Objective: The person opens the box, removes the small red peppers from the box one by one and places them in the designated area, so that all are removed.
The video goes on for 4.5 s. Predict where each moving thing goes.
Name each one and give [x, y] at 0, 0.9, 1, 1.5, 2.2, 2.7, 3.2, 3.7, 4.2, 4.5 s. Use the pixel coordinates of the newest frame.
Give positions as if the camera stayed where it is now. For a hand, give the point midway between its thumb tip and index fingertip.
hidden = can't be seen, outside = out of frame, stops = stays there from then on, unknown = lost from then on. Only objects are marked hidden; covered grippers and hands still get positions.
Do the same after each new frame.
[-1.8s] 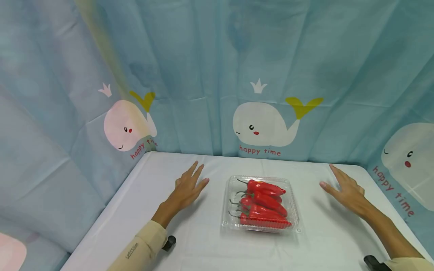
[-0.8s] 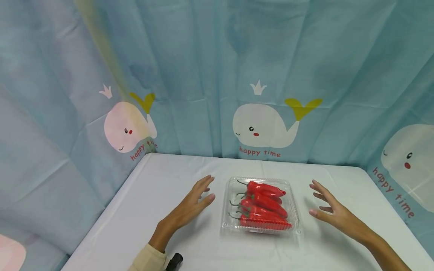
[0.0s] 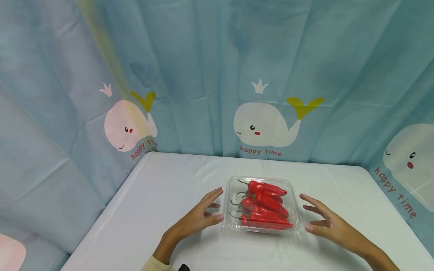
left hand: [219, 203] [223, 210] stops
right hand: [301, 211] [295, 218] stops

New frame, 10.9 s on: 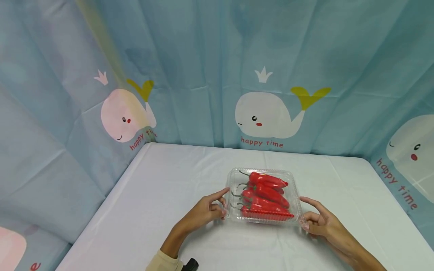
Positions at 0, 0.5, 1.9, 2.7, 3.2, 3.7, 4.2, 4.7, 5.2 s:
clear plastic box lid: [263, 194] [263, 194] [265, 186] [267, 164] [267, 156] [265, 148] [261, 147] [260, 151] [260, 151]
left hand: [223, 201] [223, 200] [220, 193] [225, 191] stops
right hand: [298, 212] [300, 210] [301, 200] [300, 185] [295, 178] [292, 173] [290, 171] [289, 172] [289, 175]

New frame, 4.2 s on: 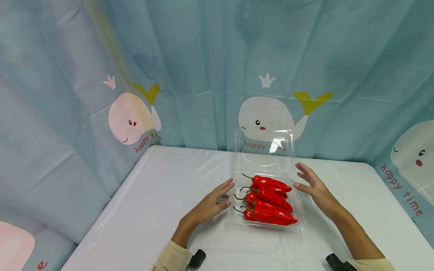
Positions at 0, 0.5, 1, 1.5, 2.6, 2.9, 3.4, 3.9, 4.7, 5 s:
right hand: [293, 174] [292, 176] [292, 178] [293, 180] [288, 185] [285, 190] [279, 198] [274, 205] [269, 211] [269, 211]

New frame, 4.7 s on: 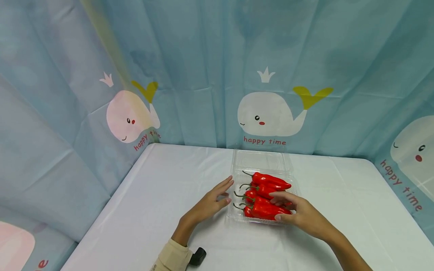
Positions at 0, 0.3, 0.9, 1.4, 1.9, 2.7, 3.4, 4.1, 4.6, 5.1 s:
red pepper: [273, 212] [273, 212] [273, 212] [273, 209] [274, 203] [282, 194] [292, 188] [301, 181] [305, 182] [309, 183]
right hand: [269, 208] [268, 208] [268, 210] [269, 209] [273, 204] [279, 190] [291, 182] [303, 177] [306, 178] [310, 180]

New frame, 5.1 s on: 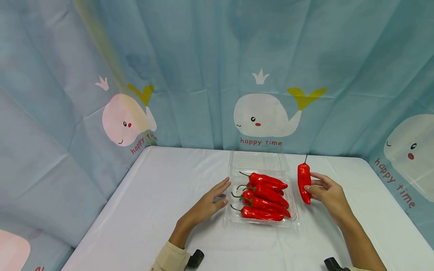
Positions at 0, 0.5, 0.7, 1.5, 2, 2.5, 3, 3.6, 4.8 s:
right hand: [306, 180] [307, 183] [308, 185] [309, 187] [310, 185] [309, 180] [303, 176] [287, 181] [268, 194]

